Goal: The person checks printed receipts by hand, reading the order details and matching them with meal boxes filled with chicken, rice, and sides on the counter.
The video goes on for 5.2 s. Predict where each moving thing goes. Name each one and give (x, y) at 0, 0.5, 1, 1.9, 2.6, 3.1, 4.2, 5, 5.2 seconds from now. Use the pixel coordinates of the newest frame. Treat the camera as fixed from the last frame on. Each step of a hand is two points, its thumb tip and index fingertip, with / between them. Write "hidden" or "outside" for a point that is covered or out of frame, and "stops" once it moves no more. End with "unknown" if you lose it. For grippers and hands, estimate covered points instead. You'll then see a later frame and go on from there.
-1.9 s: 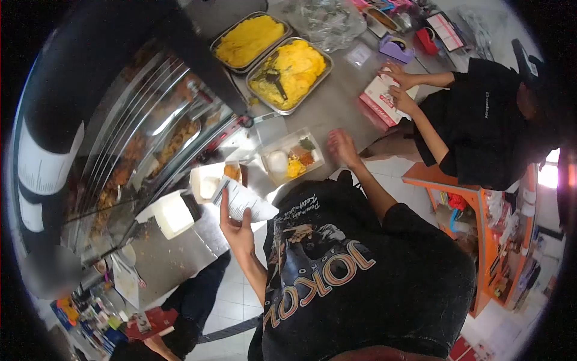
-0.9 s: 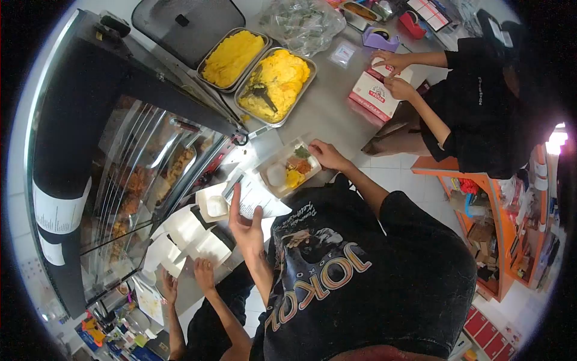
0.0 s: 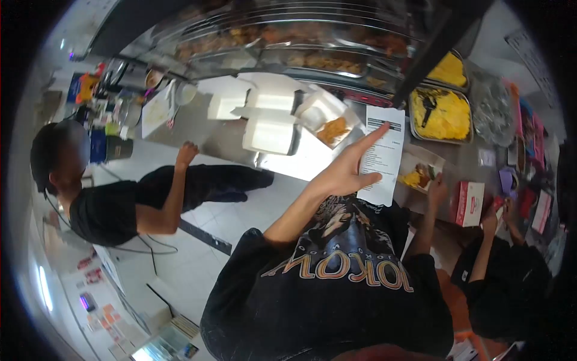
white printed receipt: (381, 155) (326, 163) (297, 174) (262, 172) (323, 166) (315, 119) (267, 131) (258, 111) (260, 106)
left hand: (379, 180)/(388, 128) (335, 181)/(323, 137) (307, 189)/(284, 152) (273, 193)/(252, 148) (325, 193)/(317, 138) (322, 162)/(297, 79) (277, 201)/(225, 73) (249, 135)/(231, 57) (247, 129)/(231, 54)
right hand: (439, 173)/(439, 175) (421, 169)/(419, 171) (347, 133)/(348, 145) (335, 164)/(337, 169) (349, 179)/(349, 177) (337, 138)/(334, 126) (308, 139)/(291, 128) (287, 133)/(279, 114) (293, 135)/(284, 120)

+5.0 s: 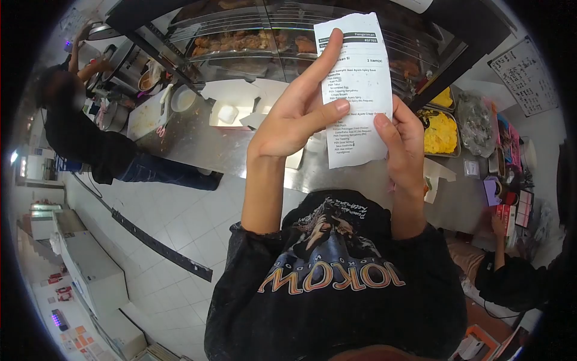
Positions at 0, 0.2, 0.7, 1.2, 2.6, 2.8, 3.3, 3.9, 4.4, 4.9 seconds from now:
white printed receipt: (355, 90) (353, 87) (352, 78) (327, 81) (310, 99) (312, 129) (367, 175) (372, 178) (358, 182) (323, 191)
meal box with rice, egg and sides: (427, 185) (427, 185) (427, 185) (427, 185) (427, 185) (427, 185) (427, 185) (436, 182) (466, 176) (466, 176)
meal box with rice and fried chicken: (350, 140) (350, 140) (350, 140) (350, 140) (350, 140) (350, 140) (350, 140) (350, 140) (350, 140) (367, 165)
left hand: (352, 108)/(338, 37) (348, 103)/(335, 35) (332, 85)/(331, 32) (307, 91)/(304, 37) (294, 122)/(279, 61) (306, 146)/(298, 104) (356, 190)/(376, 177) (364, 187)/(374, 174) (353, 194)/(362, 182) (320, 206)/(328, 193)
right hand: (378, 115)/(364, 99) (377, 118)/(361, 108) (378, 118)/(361, 114) (360, 118)/(343, 122) (342, 127)/(326, 128) (341, 172)/(342, 172) (429, 171)/(429, 171) (456, 174)/(451, 171) (416, 156)/(416, 160) (387, 178)/(389, 187)

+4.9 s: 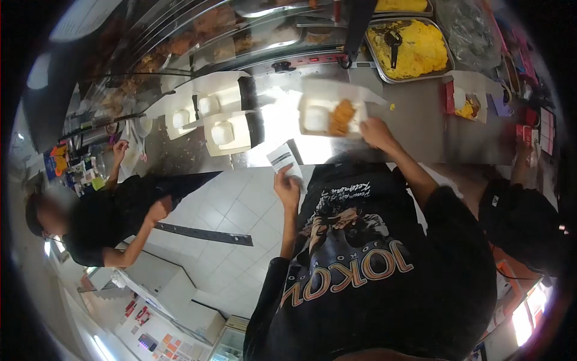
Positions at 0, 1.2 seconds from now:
white printed receipt: (287, 164) (352, 141)
meal box with rice and fried chicken: (329, 116) (408, 153)
left hand: (290, 180)/(292, 165) (362, 154)/(350, 138)
right hand: (360, 124)/(367, 132) (507, 116)/(506, 114)

